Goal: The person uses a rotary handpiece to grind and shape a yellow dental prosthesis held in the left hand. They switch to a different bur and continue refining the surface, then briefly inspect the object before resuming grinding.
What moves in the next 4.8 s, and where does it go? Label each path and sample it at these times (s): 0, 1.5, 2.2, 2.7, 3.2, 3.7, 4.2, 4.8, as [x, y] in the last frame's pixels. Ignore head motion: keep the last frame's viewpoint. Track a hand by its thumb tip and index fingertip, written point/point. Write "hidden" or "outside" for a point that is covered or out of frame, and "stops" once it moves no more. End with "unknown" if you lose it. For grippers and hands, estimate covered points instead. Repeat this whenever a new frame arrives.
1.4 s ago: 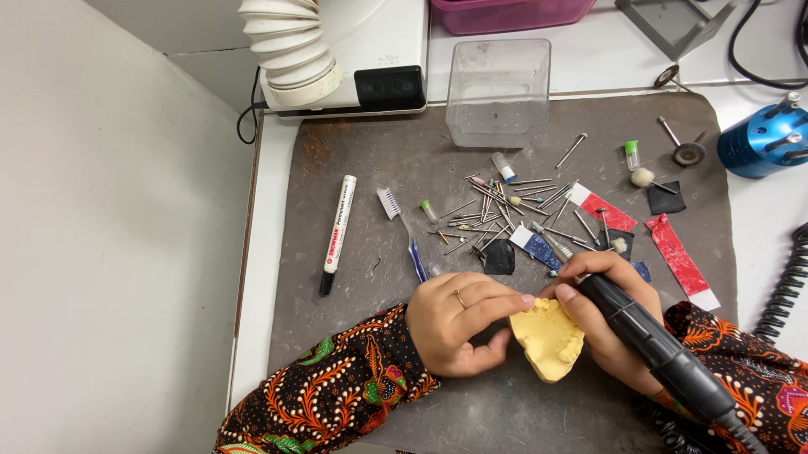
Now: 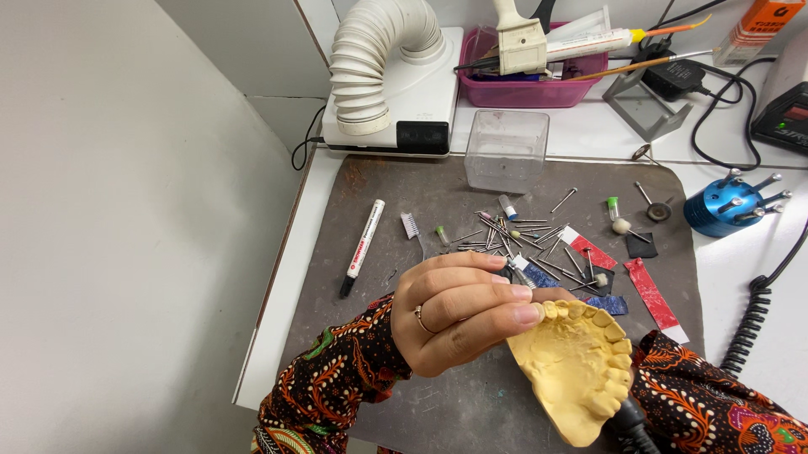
yellow dental cast: [572, 366] [500, 305] [517, 297] [461, 231] [467, 238] [452, 277] [468, 290] [506, 330]
black rotary handpiece: [612, 410] [528, 387] [514, 367] stops
black articulating paper piece: [488, 268] [488, 268] [488, 268] [488, 268] [488, 268] [488, 268] [488, 268] [501, 243]
left hand: [543, 315]/[535, 307] [472, 280]/[460, 277] [489, 282]/[484, 270] [439, 233]/[425, 217] [449, 242]/[429, 221] [429, 274]/[418, 259] [445, 285]/[433, 271] [470, 320]/[485, 308]
right hand: [537, 347]/[542, 305] [513, 336]/[503, 330] [519, 312]/[509, 265] [635, 223]/[644, 197] [497, 298]/[488, 280] [513, 265]/[504, 255] [521, 255]/[518, 248] [530, 248]/[528, 242]

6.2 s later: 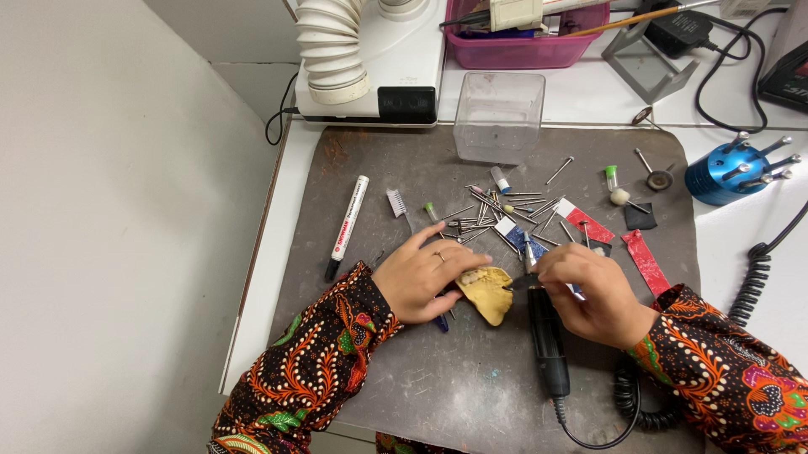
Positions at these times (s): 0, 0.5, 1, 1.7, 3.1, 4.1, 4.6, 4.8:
yellow dental cast: [487, 293] [487, 293] [489, 294] [501, 312] [500, 308] stops
black articulating paper piece: [523, 281] [506, 244] [511, 243] [518, 237] [512, 245] [522, 245] [519, 245] [508, 247]
small tooth-colored dental prosthesis: [472, 276] [466, 277] [470, 278] [482, 299] hidden [488, 280] [487, 281] [480, 273]
left hand: [457, 294]/[480, 261] [465, 292]/[458, 267] [470, 291]/[462, 274] [474, 311]/[480, 291] [483, 300]/[476, 291] [484, 286]/[486, 273] [483, 287]/[486, 273] [478, 280]/[477, 265]
right hand: [543, 280]/[546, 275] [537, 271]/[537, 260] [537, 274]/[532, 264] [545, 270]/[540, 261] [535, 280]/[533, 270] [539, 279]/[536, 269] [535, 282]/[532, 273] [530, 292]/[521, 274]

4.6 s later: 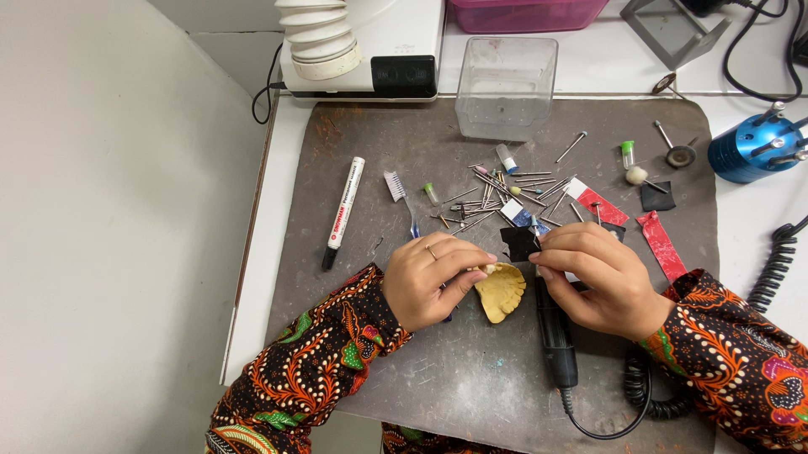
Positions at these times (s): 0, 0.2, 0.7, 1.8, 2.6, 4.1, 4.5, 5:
yellow dental cast: [500, 291] [500, 291] [500, 291] [500, 291] [500, 291] [495, 297] [494, 302] [493, 307]
black articulating paper piece: [519, 243] [510, 245] [516, 265] [504, 275] [501, 272] [497, 265] [496, 268] [500, 275]
left hand: [485, 274]/[488, 260] [479, 266]/[478, 251] [482, 268]/[487, 252] [480, 273]/[484, 256] [480, 279]/[481, 264] stops
right hand: [541, 267]/[538, 258] [536, 277]/[526, 259] [539, 285]/[539, 269] [519, 287]/[505, 245] [513, 281]/[503, 243] [508, 281]/[512, 264] [510, 282]/[517, 271] [518, 284]/[492, 264]

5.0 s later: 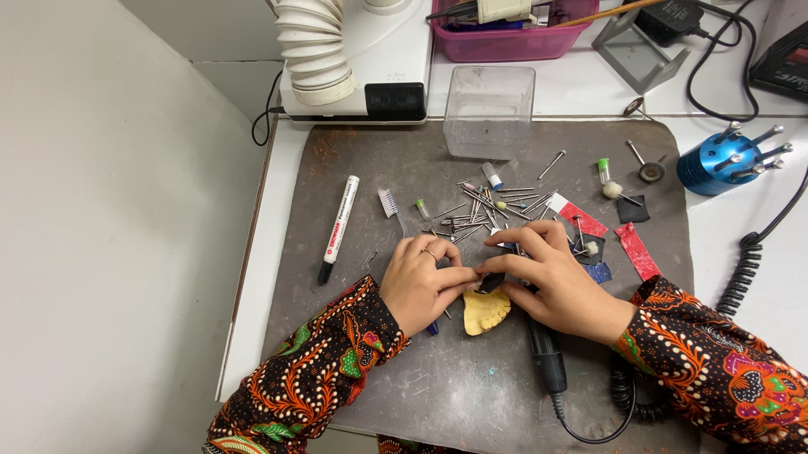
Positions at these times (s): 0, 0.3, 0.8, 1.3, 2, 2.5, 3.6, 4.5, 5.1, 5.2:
black articulating paper piece: [491, 281] [491, 288] [492, 288] [494, 288] [492, 293] [495, 290] [495, 288] [498, 278] [502, 265] [502, 265]
right hand: [508, 290]/[484, 271] [509, 287]/[489, 277] [511, 283]/[490, 273] [512, 284]/[491, 275] [510, 290]/[487, 282] [512, 288]/[490, 280] [509, 289]/[492, 277] [512, 283]/[496, 273] [518, 270]/[504, 260] [517, 270]/[503, 260]

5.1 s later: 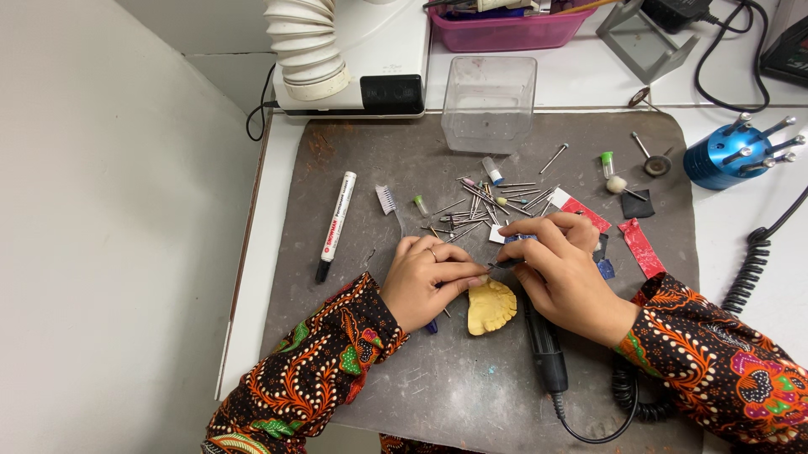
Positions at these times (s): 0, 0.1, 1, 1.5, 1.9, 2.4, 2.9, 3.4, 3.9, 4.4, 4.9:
black rotary handpiece: [544, 335] [544, 335] [544, 335] [534, 328] [559, 332] [615, 316] [617, 319] [624, 340] [623, 345] [603, 359] [600, 359]
black articulating paper piece: [502, 264] [503, 263] [466, 256] stops
small tooth-colored dental prosthesis: hidden hidden [464, 258] [457, 256] [463, 261] [471, 271] [477, 276] [481, 285] [483, 297] stops
left hand: [475, 284]/[484, 274] [475, 284]/[483, 274] [463, 266]/[465, 249] [458, 264]/[457, 245] [460, 269]/[461, 253] [468, 281]/[469, 263] [472, 286]/[474, 267] [478, 292]/[481, 275] [481, 307]/[481, 290] stops
right hand: [519, 268]/[505, 257] [518, 267]/[503, 257] [517, 282]/[523, 202] [538, 295]/[503, 284] [532, 292]/[530, 272] [546, 296]/[536, 265] [538, 300]/[531, 266] [544, 313]/[544, 302] [551, 324]/[540, 304] [538, 336]/[531, 318] [536, 341]/[532, 321]

